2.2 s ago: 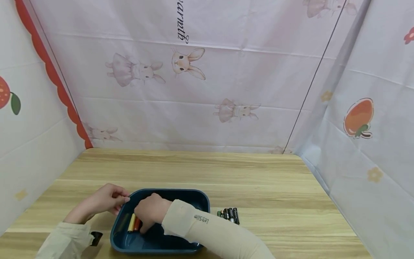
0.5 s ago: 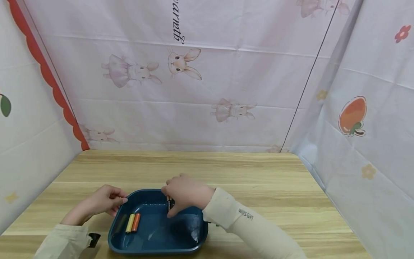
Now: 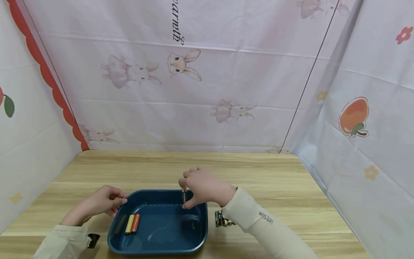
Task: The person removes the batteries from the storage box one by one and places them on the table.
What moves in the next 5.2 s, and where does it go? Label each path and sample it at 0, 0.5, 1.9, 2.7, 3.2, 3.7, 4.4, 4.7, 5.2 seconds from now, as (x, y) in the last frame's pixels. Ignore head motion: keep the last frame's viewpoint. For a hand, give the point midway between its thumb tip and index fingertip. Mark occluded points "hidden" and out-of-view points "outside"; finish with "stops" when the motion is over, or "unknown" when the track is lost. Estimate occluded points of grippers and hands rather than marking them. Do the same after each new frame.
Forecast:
black and copper battery: (184, 196) (206, 187) (239, 207) (238, 212) (237, 212) (238, 212) (235, 210) (238, 213) (240, 210)
right hand: (182, 200) (203, 192) (237, 211) (234, 215) (233, 214) (235, 215) (233, 214) (234, 215) (229, 204)

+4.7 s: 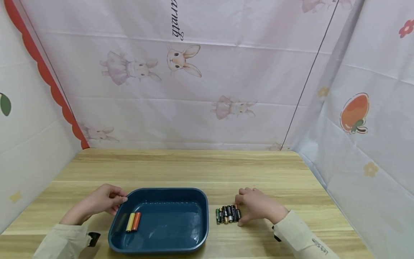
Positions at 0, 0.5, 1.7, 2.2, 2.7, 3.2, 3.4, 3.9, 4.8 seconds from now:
right hand: (235, 215) (229, 203) (178, 185) (157, 189) (140, 200) (137, 211) (136, 213) (135, 226) (132, 224)

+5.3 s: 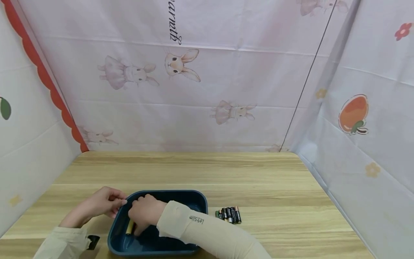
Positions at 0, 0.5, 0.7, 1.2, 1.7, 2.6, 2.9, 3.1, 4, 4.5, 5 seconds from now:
orange battery: hidden hidden hidden (155, 216) (174, 205) (214, 192) (220, 191) (224, 190) (244, 203) (243, 211) (243, 215)
right hand: (132, 227) (139, 228) (142, 227) (150, 218) (171, 207) (210, 194) (216, 193) (220, 193) (241, 205) (241, 214) (240, 216)

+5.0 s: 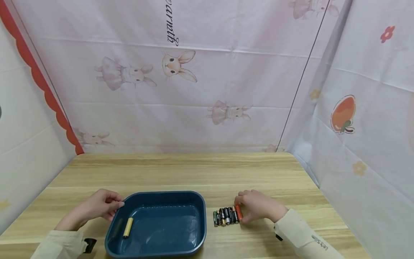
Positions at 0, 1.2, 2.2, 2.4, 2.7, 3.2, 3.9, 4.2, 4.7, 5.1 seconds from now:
orange battery: (239, 212) (241, 210) (247, 211) (241, 212) (240, 213) stops
right hand: (236, 214) (236, 215) (245, 215) (239, 215) stops

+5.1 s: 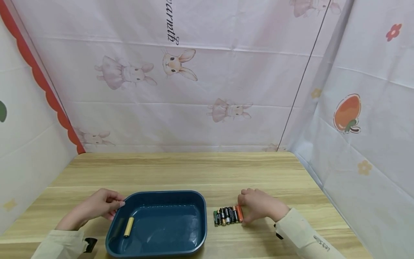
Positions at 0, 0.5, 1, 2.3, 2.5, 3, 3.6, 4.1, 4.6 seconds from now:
yellow battery: (129, 227) (129, 227) (129, 227) (129, 227) (129, 227) (129, 227) hidden hidden (139, 234)
right hand: (238, 215) (211, 194) (175, 187) (131, 222) (131, 228) (128, 233) (125, 233) (130, 237) (136, 236)

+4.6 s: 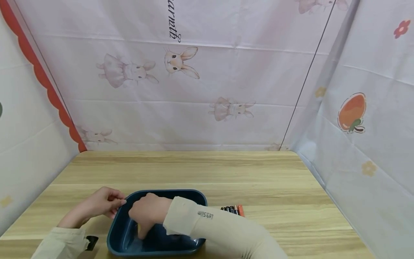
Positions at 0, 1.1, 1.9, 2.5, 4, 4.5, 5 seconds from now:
yellow battery: (139, 228) (171, 206) (200, 193) (217, 190) (245, 209) stops
right hand: (137, 230) (169, 209) (199, 196) (216, 193) (244, 211) stops

